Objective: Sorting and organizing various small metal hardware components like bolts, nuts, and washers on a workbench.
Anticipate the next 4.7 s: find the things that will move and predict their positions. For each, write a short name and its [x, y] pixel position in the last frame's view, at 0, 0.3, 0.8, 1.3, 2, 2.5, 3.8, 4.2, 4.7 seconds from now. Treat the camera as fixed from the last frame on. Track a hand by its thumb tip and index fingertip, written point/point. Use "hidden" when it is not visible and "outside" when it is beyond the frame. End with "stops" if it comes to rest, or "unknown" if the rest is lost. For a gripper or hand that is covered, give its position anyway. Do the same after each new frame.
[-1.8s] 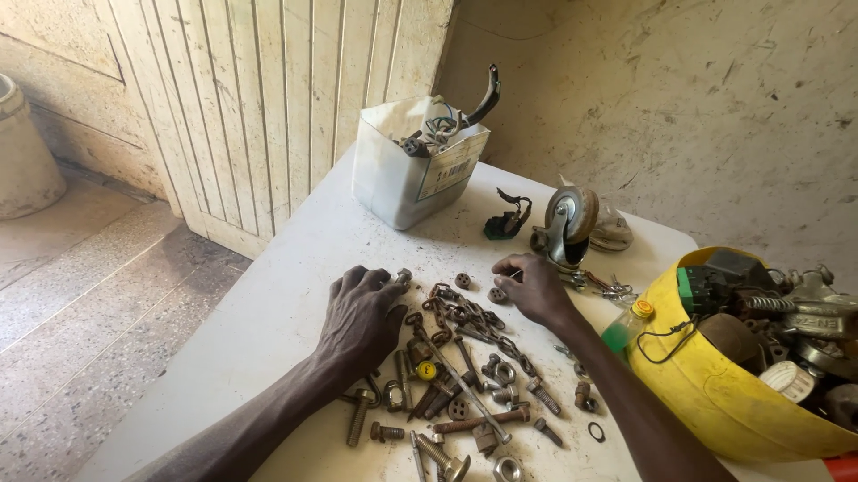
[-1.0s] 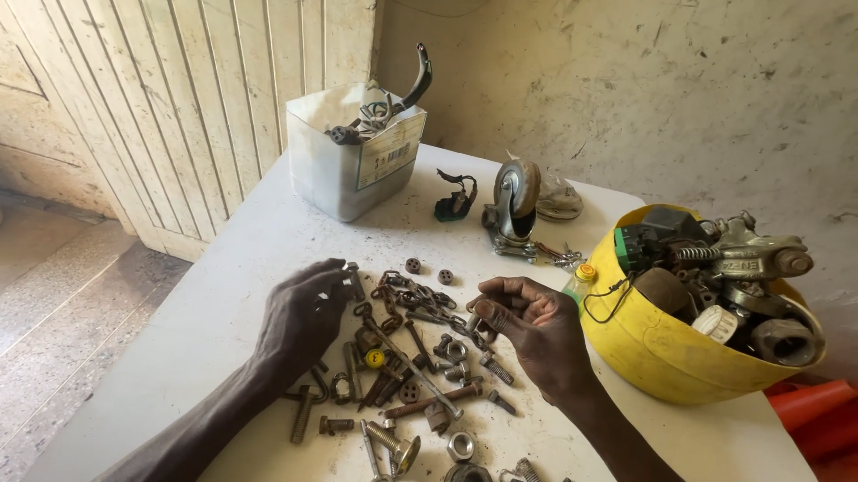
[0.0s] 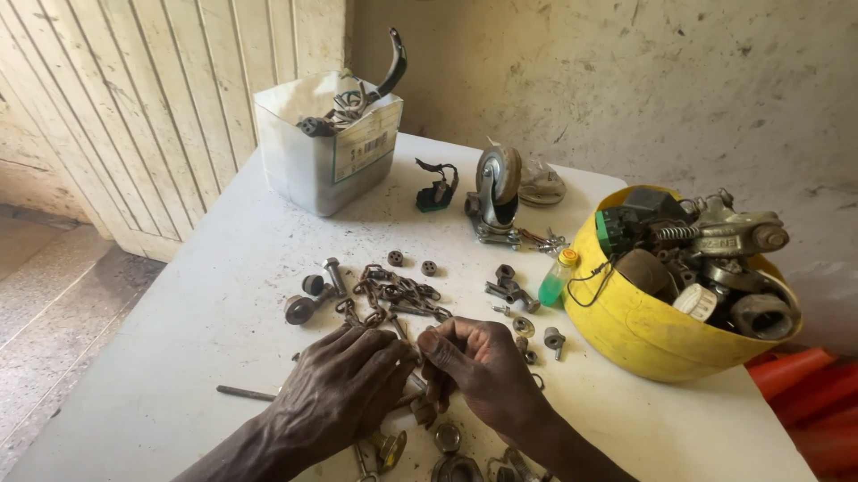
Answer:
chunky grey flanged nut: [554, 340] [554, 340] [554, 340] [527, 347] [484, 359] [436, 347] [439, 361] stops
short steel bolt: hidden hidden hidden [371, 321] [381, 334] [389, 344] [407, 371] [405, 363] [410, 369]
left hand: [412, 365]/[412, 356] [408, 379]/[412, 355] [403, 370]/[405, 346] [382, 343]/[369, 309] [411, 372]/[397, 340] [405, 359]/[397, 335] [423, 385]/[407, 361] [412, 375]/[411, 336] [415, 382]/[410, 354]
right hand: [417, 338]/[422, 363] [411, 343]/[430, 372] [423, 355]/[421, 364] [541, 354]/[532, 333] [484, 363]/[477, 350] [425, 372]/[420, 339] [428, 378]/[424, 349] [424, 387]/[417, 351] [426, 379]/[422, 352]

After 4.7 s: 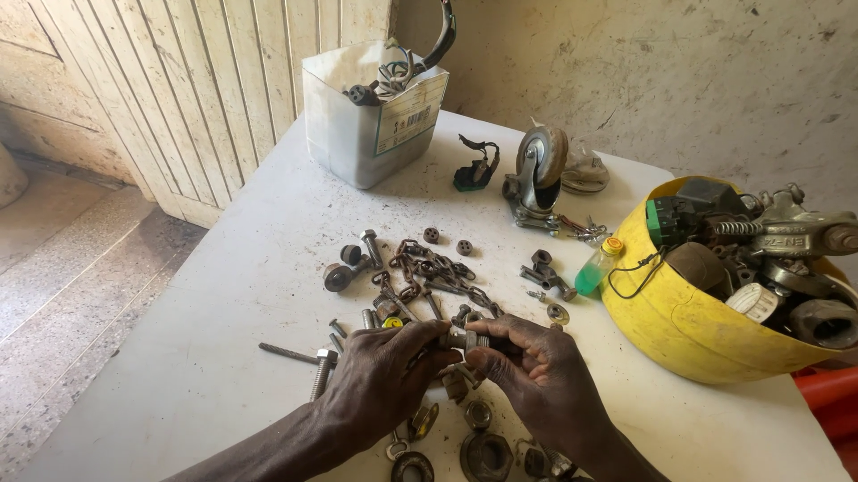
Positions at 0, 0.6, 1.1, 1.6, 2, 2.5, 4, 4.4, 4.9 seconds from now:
right hand: [468, 353]/[462, 327] [479, 332]/[448, 336] [473, 356]/[464, 325] [474, 347]/[463, 332] [459, 359]/[460, 324] [471, 348]/[462, 317] [473, 353]/[461, 323] [474, 335]/[478, 381] [476, 333]/[472, 374]

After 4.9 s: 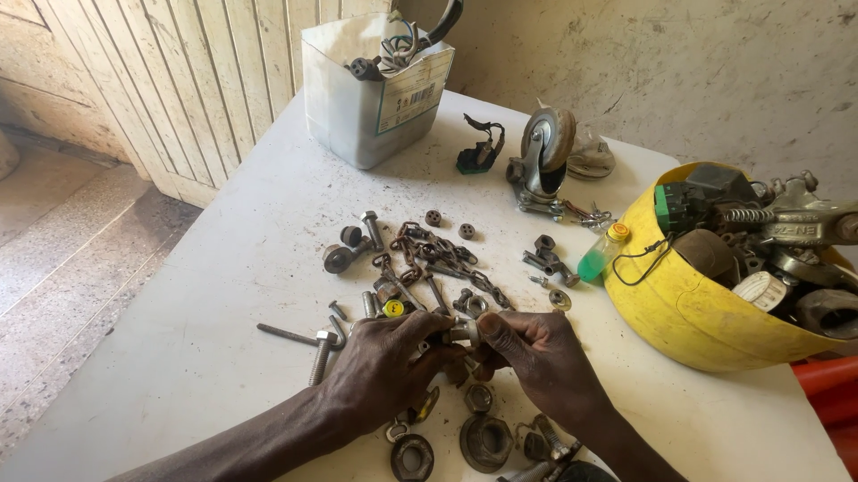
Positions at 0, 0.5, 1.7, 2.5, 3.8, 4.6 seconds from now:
right hand: [481, 320]/[475, 362] [471, 351]/[464, 318] [472, 333]/[465, 356] [475, 347]/[460, 313] [475, 328]/[470, 365] [476, 331]/[466, 348]

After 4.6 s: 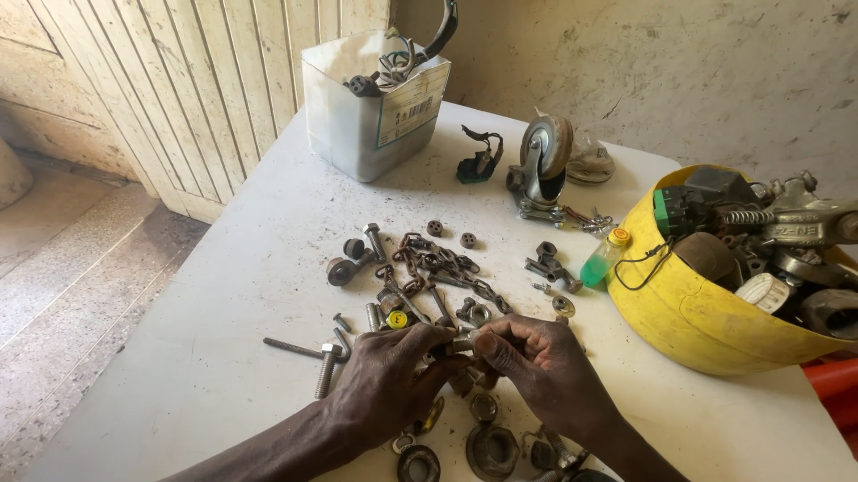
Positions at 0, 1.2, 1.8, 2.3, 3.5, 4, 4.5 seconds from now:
short steel bolt: [459, 347] [466, 356] [453, 325] hidden hidden hidden hidden
left hand: [463, 363]/[456, 336] [471, 366]/[461, 349] [456, 335]/[452, 320] [364, 39]/[359, 29] [573, 310]/[587, 293] [554, 314]/[577, 286] [319, 24]/[333, 31]
right hand: [477, 338]/[469, 356] [484, 325]/[476, 365] [513, 319]/[512, 339] [560, 321]/[556, 328] [614, 289]/[574, 300] [644, 298]/[584, 284] [588, 302]/[565, 326]

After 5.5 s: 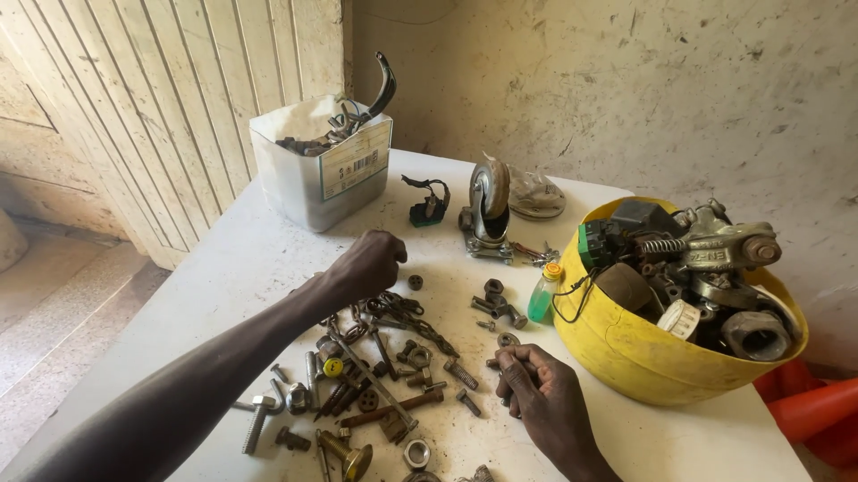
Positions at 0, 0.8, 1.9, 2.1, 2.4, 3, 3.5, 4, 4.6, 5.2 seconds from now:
long steel hex bolt: [324, 291] [324, 291] [324, 291] [324, 291] [324, 291] [324, 291] [324, 291] [324, 291] [324, 291] [296, 189]
dark bolt with thick round washer: [286, 322] [286, 322] [295, 303] [290, 306] [282, 312] [264, 323] [266, 319] hidden hidden hidden
left hand: [384, 260]/[407, 265] [376, 206]/[388, 218] [309, 307]/[306, 284] [298, 304]/[306, 306] [308, 315]/[321, 297] [271, 281]/[300, 285] [269, 271]/[292, 299] [260, 105]/[277, 137] [313, 269]/[337, 262] [297, 193]/[297, 221]

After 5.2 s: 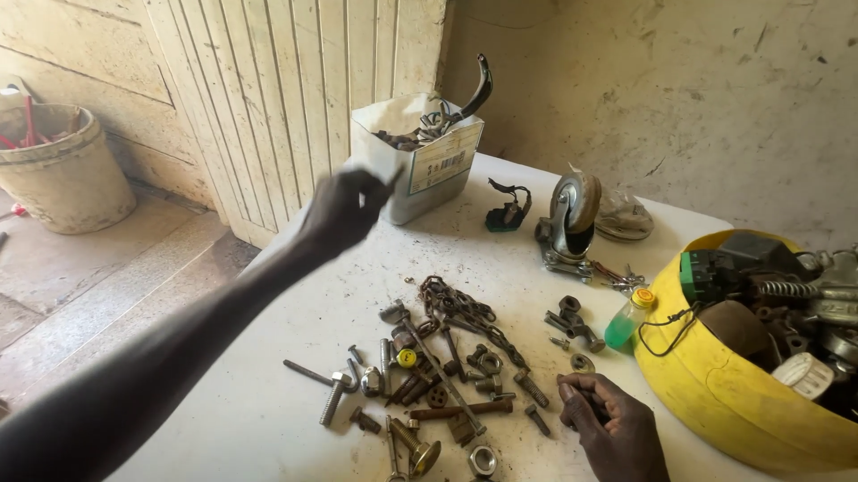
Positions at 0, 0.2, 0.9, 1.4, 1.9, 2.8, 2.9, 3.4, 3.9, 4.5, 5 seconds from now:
long steel hex bolt: [393, 179] [411, 81] hidden hidden hidden hidden hidden hidden hidden hidden hidden
small dark hex bolt: [393, 313] [393, 313] [393, 313] [393, 313] [394, 316] [397, 320] [397, 321] [422, 329] hidden hidden [428, 379]
small silver nut: hidden hidden hidden hidden hidden hidden hidden hidden [478, 333] [440, 373] [452, 373]
left hand: [391, 183]/[386, 211] [414, 89]/[404, 113] [424, 84]/[404, 97] [412, 184]/[420, 175] [400, 327]/[410, 325] [383, 315]/[401, 304] [384, 315]/[407, 307] [412, 337]/[420, 339] [447, 376]/[444, 362] [438, 381]/[444, 364] [441, 388]/[435, 393]
right hand: [564, 390]/[557, 388] [564, 389]/[557, 388] [562, 387]/[555, 389] [562, 387]/[555, 386] [565, 394]/[559, 389] [483, 376]/[481, 353] [492, 375]/[484, 349] [492, 368]/[490, 355] [486, 348]/[475, 339] [431, 389]/[436, 353] [449, 384]/[442, 365]

